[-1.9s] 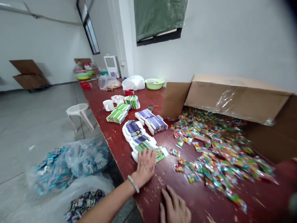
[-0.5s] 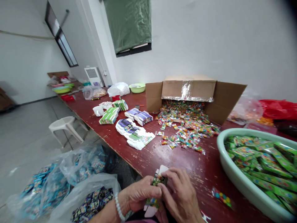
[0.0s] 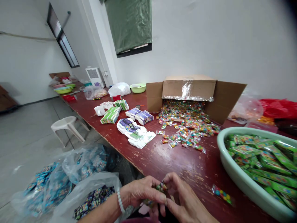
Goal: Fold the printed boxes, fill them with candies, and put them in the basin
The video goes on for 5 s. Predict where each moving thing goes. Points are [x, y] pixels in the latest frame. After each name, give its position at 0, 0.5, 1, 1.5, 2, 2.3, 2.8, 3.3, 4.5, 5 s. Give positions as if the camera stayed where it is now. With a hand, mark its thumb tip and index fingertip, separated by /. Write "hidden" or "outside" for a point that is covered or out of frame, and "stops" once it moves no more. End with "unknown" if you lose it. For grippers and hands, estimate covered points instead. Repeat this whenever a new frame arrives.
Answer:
green printed candy box: [155, 194] [160, 187] [166, 177] [165, 191] [161, 191] [162, 189] [161, 191] [160, 192] [155, 179] [168, 196]
clear packet of colorful candies: hidden hidden hidden hidden hidden hidden [175, 145] [175, 144] [171, 182] hidden
left hand: [164, 205]/[169, 208] [171, 195]/[174, 197] [167, 179]/[159, 158] [167, 181]/[168, 177] [161, 171]/[170, 187] [161, 171]/[171, 187] [162, 173]/[171, 184] [161, 173]/[166, 174] [158, 178]/[154, 169] [173, 198]/[174, 189]

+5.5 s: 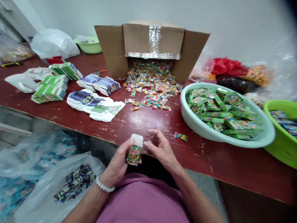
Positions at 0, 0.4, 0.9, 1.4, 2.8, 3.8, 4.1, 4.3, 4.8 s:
green printed candy box: [134, 153] [136, 156] [134, 155] [133, 156] hidden [213, 104] stops
green printed candy box: hidden hidden hidden hidden [112, 109] [135, 151] [135, 152] [136, 151] [136, 148]
left hand: [136, 140]/[140, 143] [137, 141]/[142, 141] [133, 136]/[144, 141] [135, 141]/[137, 142] [112, 116]/[108, 112] [133, 154]/[150, 149] [133, 157]/[151, 147] [135, 159]/[153, 147] [136, 157]/[150, 152]
right hand: [145, 143]/[146, 134] [139, 142]/[137, 142] [135, 145]/[136, 144] [131, 161]/[132, 145] unknown

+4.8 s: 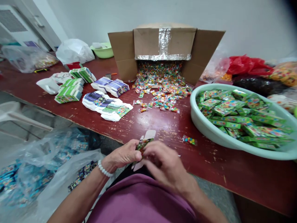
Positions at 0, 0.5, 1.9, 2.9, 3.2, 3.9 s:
green printed candy box: [143, 149] [145, 156] [149, 150] [144, 152] [143, 151] [137, 171]
left hand: [142, 157]/[157, 153] [147, 147]/[160, 157] [150, 146]/[148, 135] [143, 135]/[157, 142] [142, 136]/[152, 140] [139, 169]/[139, 163]
right hand: [149, 158]/[145, 156] [152, 148]/[149, 144] [154, 140]/[153, 139] [147, 140]/[148, 142] [147, 140]/[147, 143] [174, 109]/[175, 108]

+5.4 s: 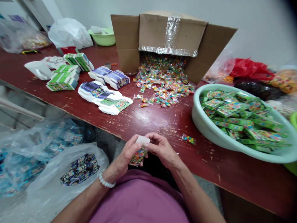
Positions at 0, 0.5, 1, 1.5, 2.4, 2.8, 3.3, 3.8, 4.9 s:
green printed candy box: hidden hidden hidden [120, 104] [133, 118] [141, 150] [145, 149] [143, 156] [147, 142]
left hand: [143, 141]/[146, 144] [139, 132]/[151, 138] [141, 133]/[146, 130] [119, 105]/[112, 100] [130, 117]/[128, 118] [145, 151]/[155, 151] [149, 159]/[157, 158] [152, 164]/[154, 165] [153, 146]/[145, 132]
right hand: [144, 145]/[144, 141] [143, 144]/[143, 144] [132, 165]/[137, 136] [203, 112]/[243, 86] [151, 131]/[154, 120] [148, 135]/[145, 127] [153, 144]/[159, 125] [152, 153]/[151, 153] [150, 141]/[152, 132]

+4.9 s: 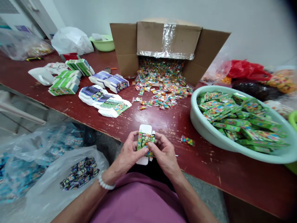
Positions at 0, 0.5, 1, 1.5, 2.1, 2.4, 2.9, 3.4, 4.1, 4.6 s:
green printed candy box: [145, 144] [146, 152] [141, 152] [141, 148] [132, 145] [128, 167] [115, 160] [131, 151] [129, 155] [132, 155]
clear packet of colorful candies: [142, 108] [142, 108] [142, 108] [142, 108] [142, 108] [144, 113] [146, 124] [135, 145] hidden hidden
left hand: [151, 148]/[143, 134] [145, 144]/[145, 141] [143, 139]/[144, 133] [140, 131]/[153, 143] [135, 136]/[139, 133] [130, 159]/[132, 155] [117, 165]/[123, 159] [132, 157]/[136, 150] [132, 141]/[137, 146] [132, 136]/[144, 140]
right hand: [148, 143]/[150, 134] [151, 140]/[150, 141] [149, 139]/[148, 142] [144, 136]/[145, 138] [138, 125]/[136, 127] [137, 115]/[137, 109] [149, 121]/[147, 120] [139, 139]/[135, 140] [134, 144]/[133, 144] [134, 144]/[136, 145]

